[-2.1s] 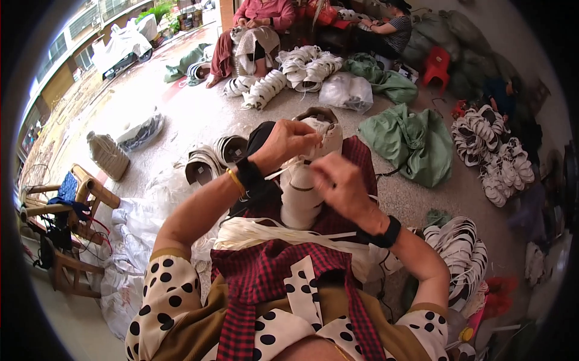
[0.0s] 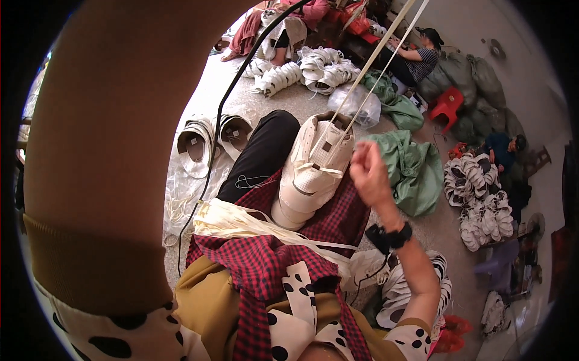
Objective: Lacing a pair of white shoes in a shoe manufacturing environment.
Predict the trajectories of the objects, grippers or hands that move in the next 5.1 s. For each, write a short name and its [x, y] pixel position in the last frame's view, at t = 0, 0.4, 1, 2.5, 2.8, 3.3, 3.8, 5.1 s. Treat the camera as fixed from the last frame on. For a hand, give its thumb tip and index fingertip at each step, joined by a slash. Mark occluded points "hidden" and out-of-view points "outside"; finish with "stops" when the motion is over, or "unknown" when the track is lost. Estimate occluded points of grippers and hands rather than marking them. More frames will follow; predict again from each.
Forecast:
white sneaker: [312, 171] [312, 171] [315, 173] [315, 171] [313, 174] [314, 173] [308, 197] [311, 174]
flat white shoelace: hidden [335, 150] [324, 154] [320, 143] [319, 142] [351, 144] [306, 106] [312, 163]
right hand: [351, 161]/[355, 144] [342, 111]/[338, 125] [336, 117]/[333, 132] [327, 120]/[329, 120] [340, 118]/[337, 131] [404, 76]/[398, 85] [320, 98]/[327, 130] [325, 160]/[326, 159]

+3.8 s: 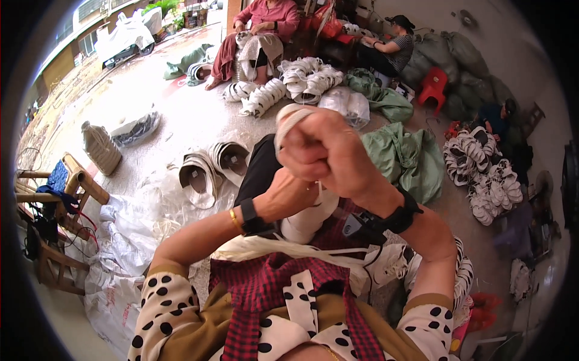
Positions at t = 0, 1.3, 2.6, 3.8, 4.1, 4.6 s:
white sneaker: [312, 209] [310, 186] [316, 186] [311, 185] stops
flat white shoelace: [291, 126] [309, 177] [323, 173] [313, 182] [321, 182] [350, 184]
left hand: [321, 183]/[317, 180] [299, 183]/[292, 180] [305, 160]/[302, 159] [237, 152]/[245, 145] [113, 107]/[119, 99] [68, 132]/[70, 118]
right hand: [299, 120]/[312, 148] [321, 172]/[322, 171] [344, 155]/[342, 142] [388, 181]/[387, 181] [472, 192]/[471, 191] [505, 220]/[507, 212]

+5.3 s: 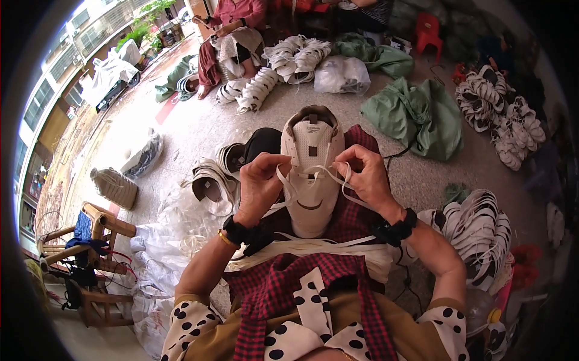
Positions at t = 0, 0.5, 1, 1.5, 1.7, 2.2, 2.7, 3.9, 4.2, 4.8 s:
flat white shoelace: [313, 171] [313, 171] [313, 171] [314, 171] [313, 171] [315, 173] [322, 170] [323, 163] [326, 164] [322, 167]
left hand: [290, 166]/[290, 162] [286, 170]/[286, 168] [293, 170]/[291, 168] [288, 166]/[296, 152] [283, 161]/[297, 154] [287, 158]/[286, 157] [324, 160]/[320, 157] [320, 138]/[314, 147] [320, 133]/[315, 141] [325, 129]/[321, 142]
right hand: [336, 169]/[340, 165] [331, 169]/[336, 165] [330, 168]/[333, 159] [334, 163]/[331, 148] [335, 154]/[324, 148] [339, 162]/[327, 162] [325, 123]/[320, 135] [306, 152]/[320, 145] [314, 150]/[324, 147] [327, 156]/[321, 146]

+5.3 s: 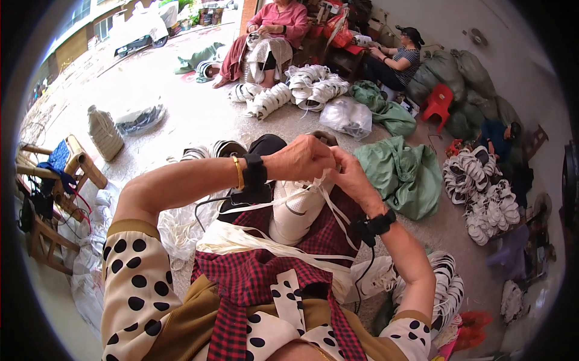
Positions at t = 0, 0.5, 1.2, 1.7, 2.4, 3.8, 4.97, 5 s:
flat white shoelace: [317, 184] [324, 188] [306, 176] [307, 177] [300, 175] [301, 176] stops
left hand: [332, 165]/[327, 171] [324, 148]/[326, 160] [165, 142]/[170, 146] [274, 167]/[276, 154] [175, 191]/[169, 186] [260, 150]/[258, 150] [290, 180]/[292, 175] [290, 178]/[293, 173]
right hand: [321, 170]/[319, 160] [318, 175]/[319, 160] [421, 175]/[418, 179] [348, 192]/[349, 187] [328, 187]/[330, 183] [325, 175]/[326, 176] [312, 176]/[316, 171] [312, 175]/[316, 171]

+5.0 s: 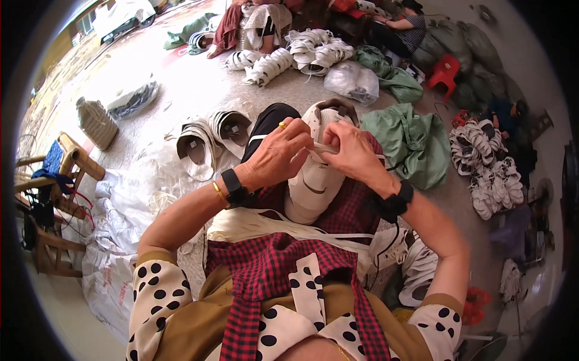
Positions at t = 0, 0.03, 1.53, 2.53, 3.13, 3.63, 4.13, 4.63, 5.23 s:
flat white shoelace: [319, 150] [321, 150] [325, 151] [327, 148] [334, 148] [362, 94] [328, 149] [331, 153] [325, 153]
left hand: [305, 153]/[308, 148] [305, 152]/[309, 147] [293, 136]/[296, 132] [169, 78]/[178, 71] [253, 118]/[271, 108] [317, 147]/[318, 145] [226, 117]/[228, 104] [86, 89]/[85, 84] [291, 120]/[297, 116]
right hand: [329, 149]/[333, 143] [329, 147]/[332, 142] [348, 158]/[353, 153] [463, 173]/[462, 168] [530, 114]/[530, 102] unknown

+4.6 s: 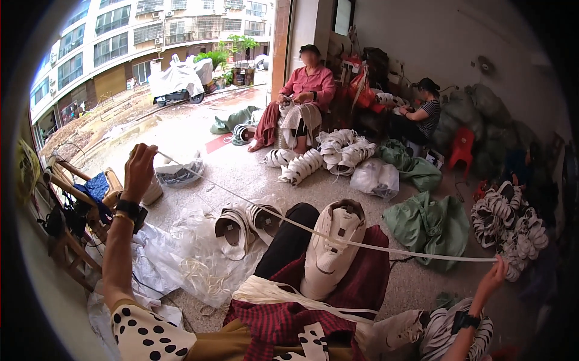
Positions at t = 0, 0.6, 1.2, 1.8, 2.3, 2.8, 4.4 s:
flat white shoelace: [333, 240] [336, 243] [336, 242] [340, 242] [328, 243] [341, 239] [342, 250]
left hand: [154, 153]/[155, 149] [310, 216]/[316, 213] [317, 234]/[321, 229] [322, 232]/[330, 219] [319, 226]/[327, 224] [328, 226]/[338, 225] [334, 230]/[335, 227]
right hand: [495, 261]/[495, 256] [356, 242]/[355, 240] [358, 241]/[361, 240] [356, 241]/[355, 230] [335, 229]/[337, 221] [383, 221]/[387, 218] [346, 209]/[342, 215]

